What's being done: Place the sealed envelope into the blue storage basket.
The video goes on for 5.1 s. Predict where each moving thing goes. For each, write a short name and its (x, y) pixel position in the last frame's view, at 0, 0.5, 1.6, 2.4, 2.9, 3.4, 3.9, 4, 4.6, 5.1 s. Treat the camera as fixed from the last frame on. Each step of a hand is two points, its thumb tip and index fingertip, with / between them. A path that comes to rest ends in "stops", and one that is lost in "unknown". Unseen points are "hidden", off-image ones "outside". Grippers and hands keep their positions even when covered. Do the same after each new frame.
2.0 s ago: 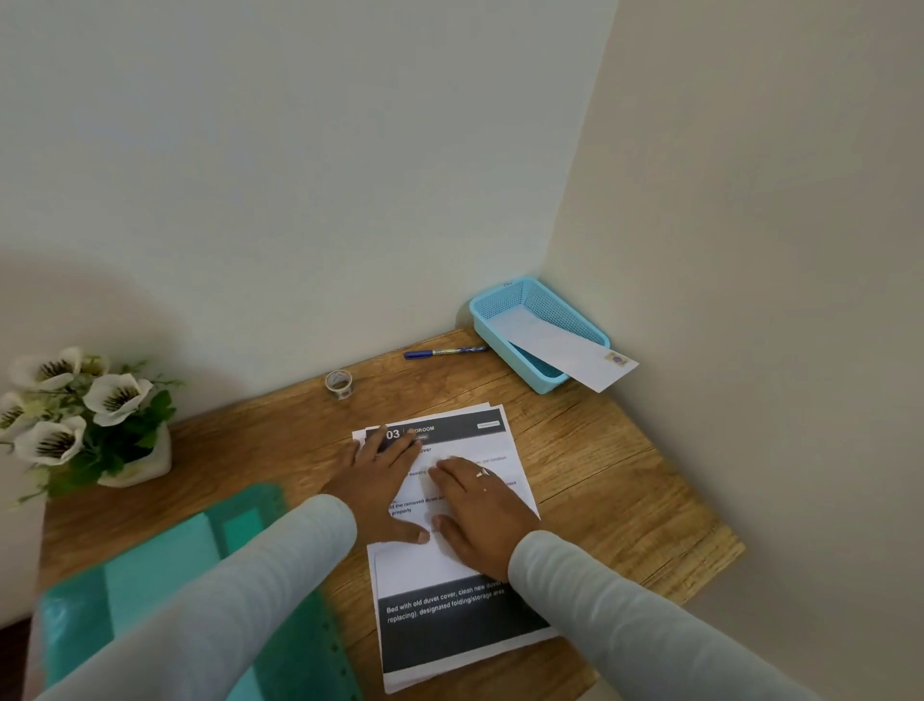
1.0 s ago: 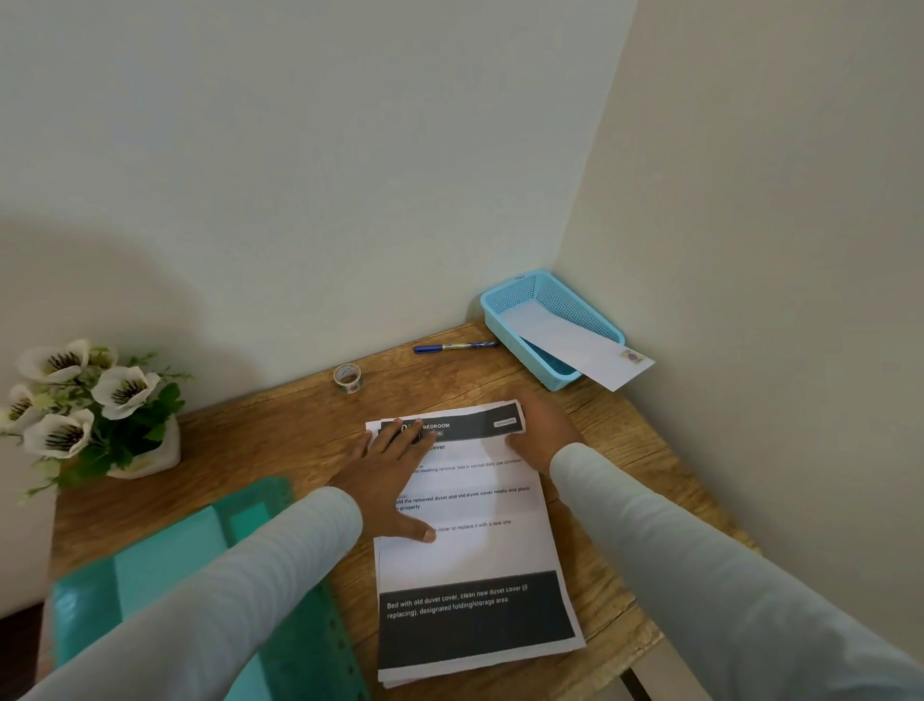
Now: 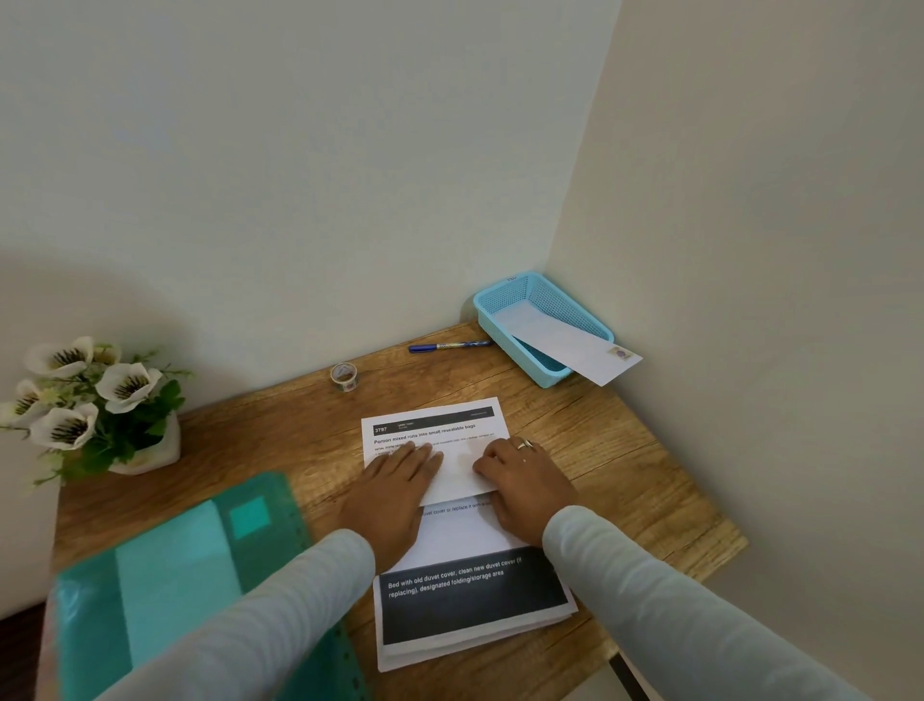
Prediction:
printed sheet with wide black band: (465, 546) (449, 539) (449, 541) (447, 541) (430, 552) (457, 539) (458, 544) (462, 541) (459, 482) (452, 482)
left hand: (429, 494)/(437, 445) (437, 496)/(431, 448) (414, 492)/(392, 441) (435, 496)/(425, 449) (400, 506)/(387, 457) (407, 510)/(390, 451) (413, 514)/(406, 456) (413, 497)/(411, 457) (418, 440)/(417, 437) (438, 480)/(435, 453)
right hand: (484, 491)/(477, 463) (454, 498)/(463, 451) (459, 511)/(474, 449) (452, 504)/(452, 453) (420, 507)/(423, 459) (499, 490)/(510, 437) (494, 496)/(491, 427) (498, 482)/(488, 431) (499, 430)/(495, 421) (478, 484)/(479, 457)

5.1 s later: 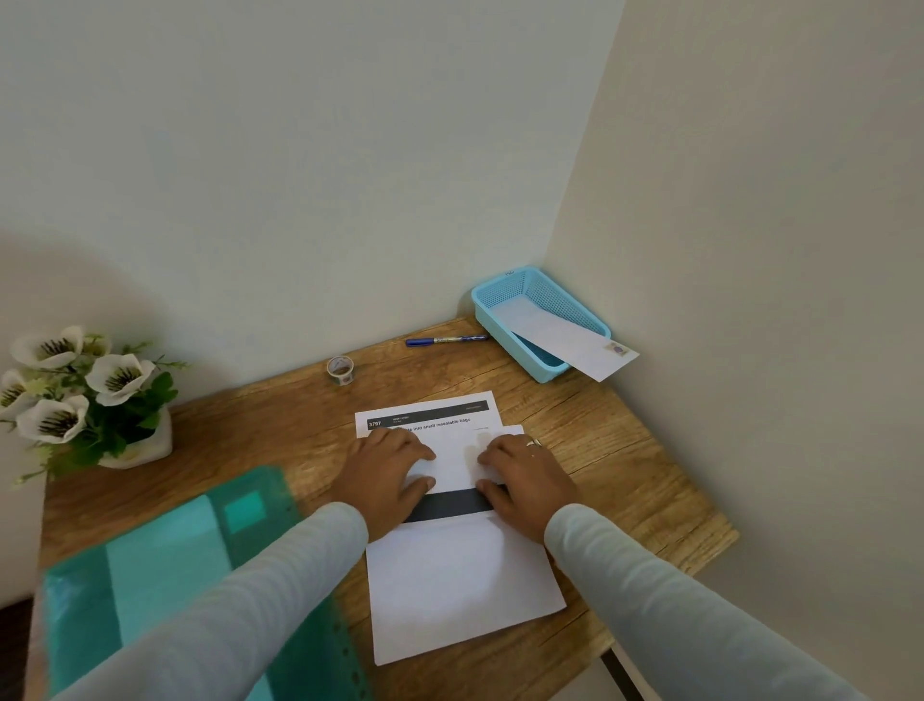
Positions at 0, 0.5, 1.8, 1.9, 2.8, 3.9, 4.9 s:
printed sheet with wide black band: (450, 477) (444, 477) (453, 478) (453, 478) (452, 484) (438, 480) (471, 479)
left hand: (437, 475)/(434, 447) (437, 479)/(420, 425) (420, 493)/(421, 437) (421, 493)/(425, 435) (429, 476)/(432, 431) (422, 485)/(414, 444) (454, 483)/(449, 447)
right hand: (477, 478)/(477, 451) (461, 476)/(476, 429) (491, 488)/(489, 416) (490, 488)/(487, 417) (480, 481)/(478, 430) (459, 481)/(468, 447) (491, 479)/(505, 444)

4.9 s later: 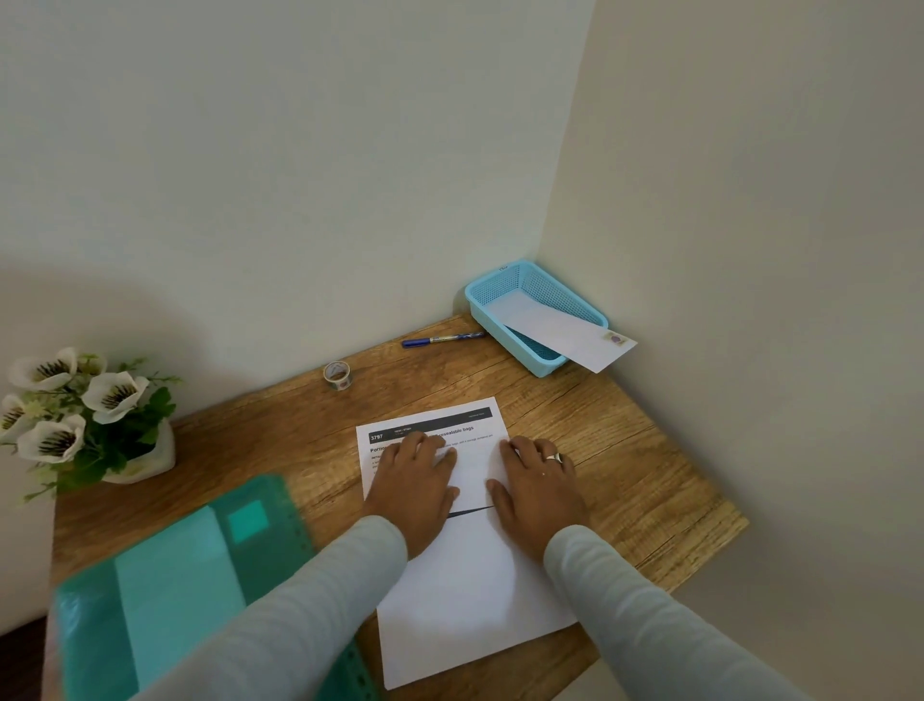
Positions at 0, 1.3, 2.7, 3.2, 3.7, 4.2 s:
printed sheet with wide black band: (472, 478) (447, 467) (454, 368) (439, 421) (440, 428) (473, 474)
left hand: (455, 483)/(450, 447) (424, 406)/(426, 407) (427, 362)/(423, 340) (420, 364)/(419, 364) (385, 396)/(385, 394) (403, 454)/(405, 452)
right hand: (492, 477)/(506, 441) (434, 413)/(434, 426) (469, 339)/(473, 348) (438, 374)/(445, 393) (499, 402)/(504, 411) (535, 435)/(533, 429)

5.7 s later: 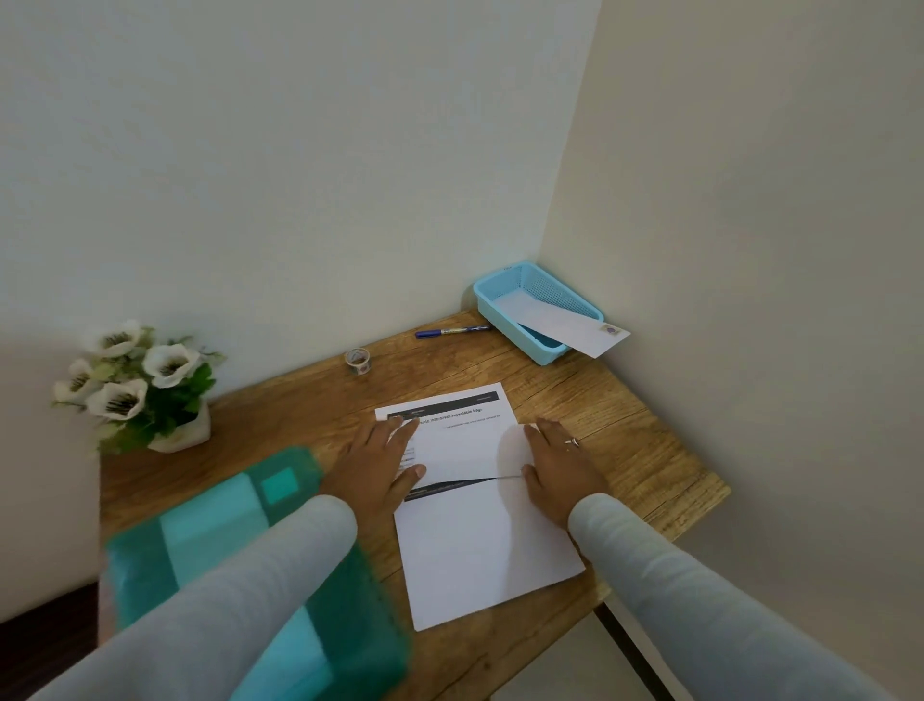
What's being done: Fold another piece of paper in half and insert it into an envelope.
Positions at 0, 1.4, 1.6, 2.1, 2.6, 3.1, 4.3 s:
plain white envelope: (224, 556) (224, 556) (224, 556) (224, 556) (138, 684) (141, 678) outside
green plastic folder: (248, 581) (248, 644) (247, 642) (247, 639) (250, 637) (246, 640) (251, 616)
left hand: (422, 462)/(411, 418) outside/(274, 669) outside/(276, 670) outside outside/(257, 689) outside/(260, 691) outside/(256, 647)
right hand: (521, 462)/(526, 421) outside/(322, 694) outside/(318, 693) outside outside outside outside

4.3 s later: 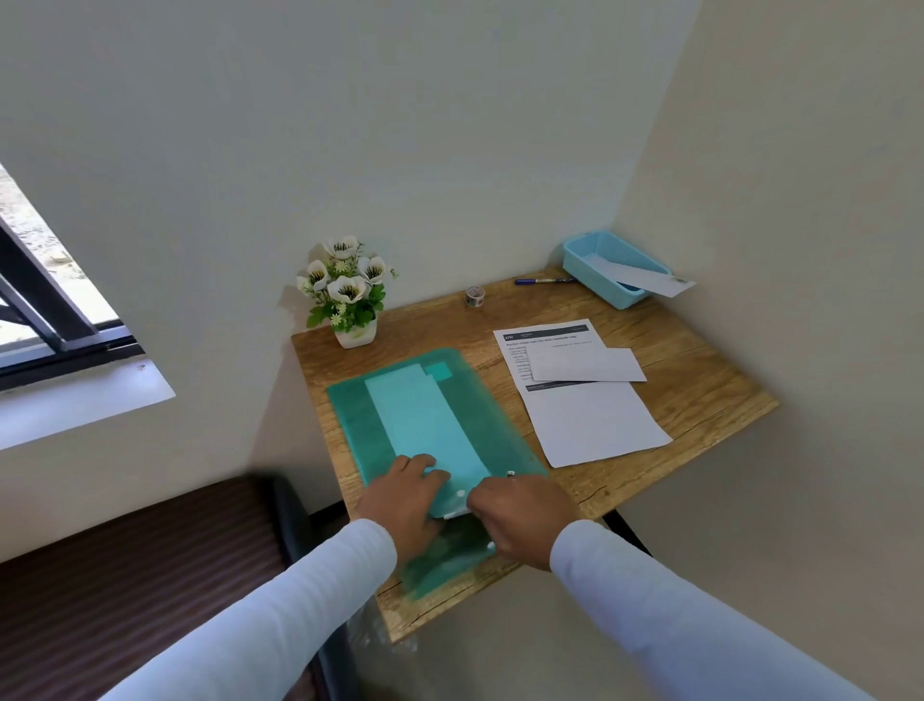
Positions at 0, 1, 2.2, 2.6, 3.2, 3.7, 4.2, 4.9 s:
plain white envelope: (437, 441) (513, 441) (513, 290) (509, 324) (493, 321) (490, 326) stops
green plastic folder: (429, 455) (426, 452) (413, 421) stops
left hand: (442, 511)/(448, 463) (448, 524)/(442, 473) (510, 313)/(508, 296) (483, 330)/(475, 320) (548, 350)/(546, 351) (567, 367)/(545, 349) (560, 363)/(546, 347) (547, 363)/(535, 342)
right hand: (479, 515)/(477, 511) (544, 381)/(543, 384) (575, 302)/(571, 303) (564, 335)/(567, 336) (562, 342)/(555, 347) (579, 341)/(578, 334) (566, 338)/(563, 343) (552, 338)/(552, 343)

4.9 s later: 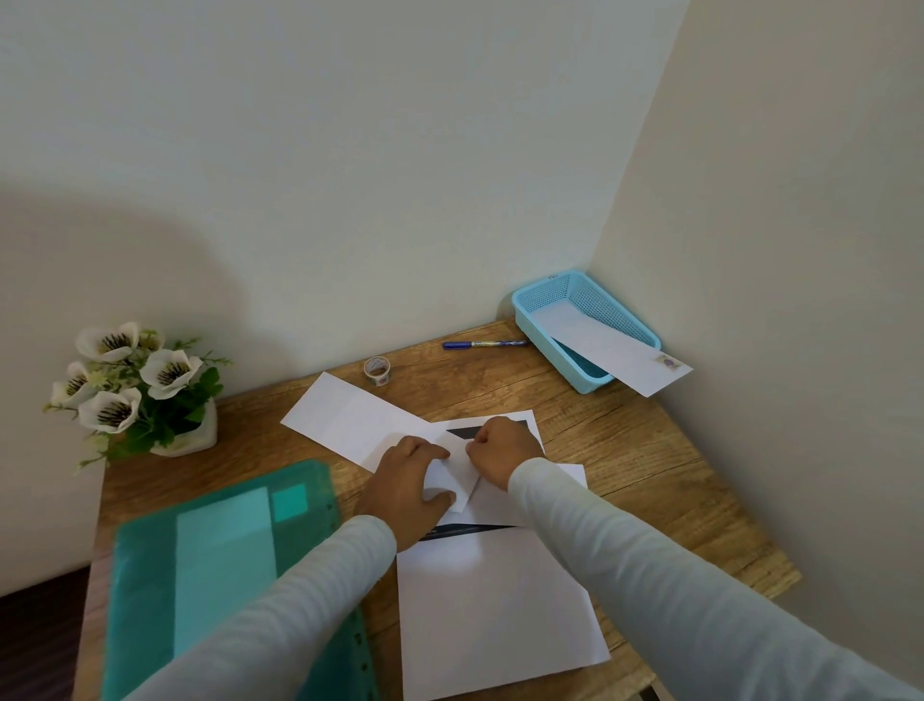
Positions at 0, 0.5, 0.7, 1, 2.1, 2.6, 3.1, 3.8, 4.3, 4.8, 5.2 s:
printed sheet with wide black band: (502, 502) (502, 502) (502, 502) (502, 502) (492, 492) (484, 496) (482, 500) (551, 487) (524, 519) (505, 508) (488, 496)
plain white envelope: (378, 432) (377, 432) (378, 433) (378, 434) (374, 432) (378, 431) (373, 432) (357, 435) stops
left hand: (454, 486)/(446, 449) (473, 515)/(451, 451) (463, 511)/(454, 452) (450, 509)/(456, 450) (460, 470)/(447, 478) (456, 474)/(450, 479) (453, 474)/(447, 476) (446, 462)/(449, 436) (449, 471)/(458, 447) (446, 480)/(457, 455) (446, 479)/(452, 453)
right hand: (472, 442)/(476, 444) (467, 438)/(467, 445) (473, 430)/(473, 433) (499, 435)/(499, 436) (485, 510)/(499, 444) (476, 517)/(493, 452) (480, 515)/(495, 464) (544, 442)/(543, 446) (509, 467)/(499, 463) (482, 481)/(483, 451) (534, 508)/(523, 474)

